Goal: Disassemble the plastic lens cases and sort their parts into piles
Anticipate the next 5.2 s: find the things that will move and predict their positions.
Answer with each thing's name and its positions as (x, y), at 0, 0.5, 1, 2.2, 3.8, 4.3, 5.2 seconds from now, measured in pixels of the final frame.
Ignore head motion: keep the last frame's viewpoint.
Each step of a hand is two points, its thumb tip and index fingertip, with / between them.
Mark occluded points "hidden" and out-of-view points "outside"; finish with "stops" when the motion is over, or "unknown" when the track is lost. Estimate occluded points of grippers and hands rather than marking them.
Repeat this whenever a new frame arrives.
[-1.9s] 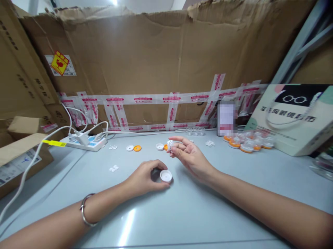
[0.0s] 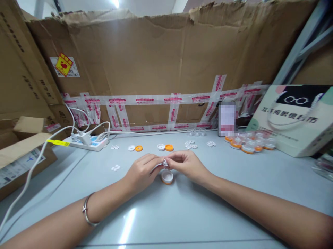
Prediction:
white lens holder stem: (164, 163) (165, 164) (164, 162) (154, 150) (165, 171) (171, 163) (166, 198)
white lens basket cover: (165, 163) (166, 163) (166, 161) (193, 142) hidden hidden hidden
white lens basket cover: hidden hidden hidden hidden (167, 170) (175, 162) (170, 196)
left hand: (162, 165)/(167, 163) (162, 166)/(165, 164) (160, 163)/(166, 162) (153, 154)/(158, 149) (162, 176)/(166, 166) unknown
right hand: (164, 162)/(161, 163) (165, 164)/(157, 162) (165, 161)/(158, 162) (194, 141)/(194, 142) (167, 174)/(161, 162) (174, 171)/(172, 161) (171, 208)/(161, 195)

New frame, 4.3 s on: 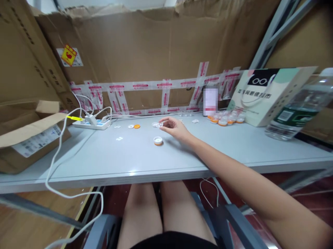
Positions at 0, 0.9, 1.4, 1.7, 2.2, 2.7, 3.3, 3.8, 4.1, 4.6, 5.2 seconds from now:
white lens holder stem: (158, 125) (151, 136) (151, 137) (149, 137) (149, 140) (151, 141) (151, 140) (158, 138) (160, 139) stops
white lens basket cover: (161, 124) (154, 136) (153, 138) (152, 138) (152, 141) (153, 141) (153, 141) (160, 141) (161, 142) stops
right hand: (159, 129)/(159, 125) (154, 142)/(149, 137) (154, 142)/(152, 137) (153, 139)/(152, 139) (160, 132)/(160, 138) (154, 138)/(155, 143) (152, 140)/(152, 142) (158, 140)/(158, 143) (159, 141)/(160, 142) stops

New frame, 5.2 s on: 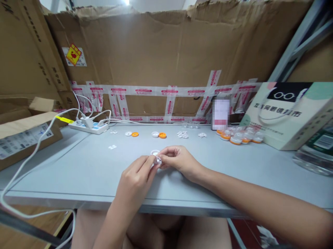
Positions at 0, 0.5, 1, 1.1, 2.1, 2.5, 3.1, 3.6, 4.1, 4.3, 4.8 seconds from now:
white round lens case cup: (155, 153) (155, 153) (155, 153) (155, 153) (155, 153) (155, 153) (154, 157) (151, 162) (165, 132) (162, 132) (160, 134)
orange lens case base: (154, 159) (154, 159) (154, 159) (154, 159) (154, 159) (154, 159) (152, 161) (149, 167) stops
white lens holder stem: (158, 160) (155, 159) (150, 160) (151, 160) (203, 136) (205, 138) stops
white lens basket cover: (159, 160) (161, 157) (184, 136) (184, 136) hidden hidden hidden hidden hidden hidden hidden
left hand: (156, 164)/(159, 160) (153, 166)/(156, 161) (148, 165)/(152, 160) (149, 165)/(152, 160) (152, 167)/(155, 160) (148, 162)/(153, 158) (150, 167)/(147, 153) (152, 164)/(148, 154) (148, 168)/(147, 156) stops
right hand: (153, 161)/(157, 159) (159, 151)/(161, 154) (184, 136)/(186, 137) (182, 135)/(186, 136) (203, 135)/(204, 134) (203, 135)/(207, 135) (151, 164)/(151, 157) (148, 169)/(151, 161) (162, 135)/(163, 131) (162, 134)/(162, 128) (157, 144)/(156, 142)

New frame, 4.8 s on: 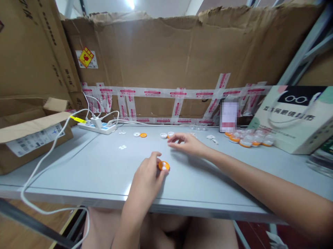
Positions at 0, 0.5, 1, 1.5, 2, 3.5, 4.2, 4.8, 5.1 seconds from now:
small white gear: (164, 164) hidden hidden hidden hidden hidden hidden (167, 147) (149, 148)
left hand: (163, 170)/(162, 157) (164, 169)/(166, 159) (168, 171)/(172, 170) (167, 170)/(170, 172) (163, 166)/(166, 171) (144, 149)/(145, 151) unknown
right hand: (169, 145)/(168, 143) (168, 166)/(166, 168) (169, 166)/(168, 166) (168, 167)/(169, 165) (165, 170)/(169, 166) (161, 164)/(165, 160) (165, 163)/(168, 159) (168, 147)/(168, 148) (164, 160)/(163, 153)

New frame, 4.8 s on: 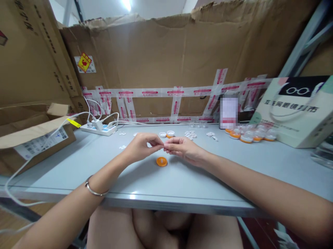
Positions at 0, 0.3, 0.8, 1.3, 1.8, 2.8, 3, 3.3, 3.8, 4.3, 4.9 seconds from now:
orange lens case base: (162, 162) (162, 162) (162, 162) (160, 161) (161, 161) (161, 160) (160, 159) (159, 160) (160, 160) (149, 137) (141, 134)
small white gear: (163, 146) (146, 147) (126, 148) hidden hidden hidden hidden hidden hidden hidden hidden
left hand: (163, 145)/(163, 147) (132, 144)/(132, 145) (123, 147)/(124, 149) (156, 151)/(157, 153) (160, 157)/(158, 159) (156, 152)/(154, 155) (129, 137)/(131, 139) (111, 139)/(113, 142) (115, 140)/(116, 143) (144, 157)/(149, 154) (155, 167)/(157, 164)
right hand: (164, 146)/(165, 146) (161, 158)/(161, 152) (163, 168)/(161, 158) (161, 166)/(160, 159) (161, 164)/(161, 160) (161, 164)/(161, 159) (161, 165)/(161, 158) (160, 164)/(161, 158) (160, 164)/(160, 157) (148, 139)/(150, 138) (139, 138)/(143, 133)

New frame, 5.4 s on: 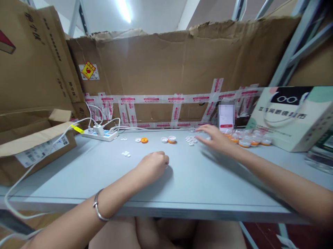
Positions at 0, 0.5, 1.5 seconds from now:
white plastic gear disc: (139, 147) (119, 134) hidden
assembled orange and clear lens case: hidden (247, 144) (176, 162)
left hand: (162, 163)/(166, 169) (119, 137)/(121, 137) (96, 106)/(106, 107)
right hand: (198, 137)/(195, 132) (243, 142)/(240, 138) (172, 163)/(172, 156)

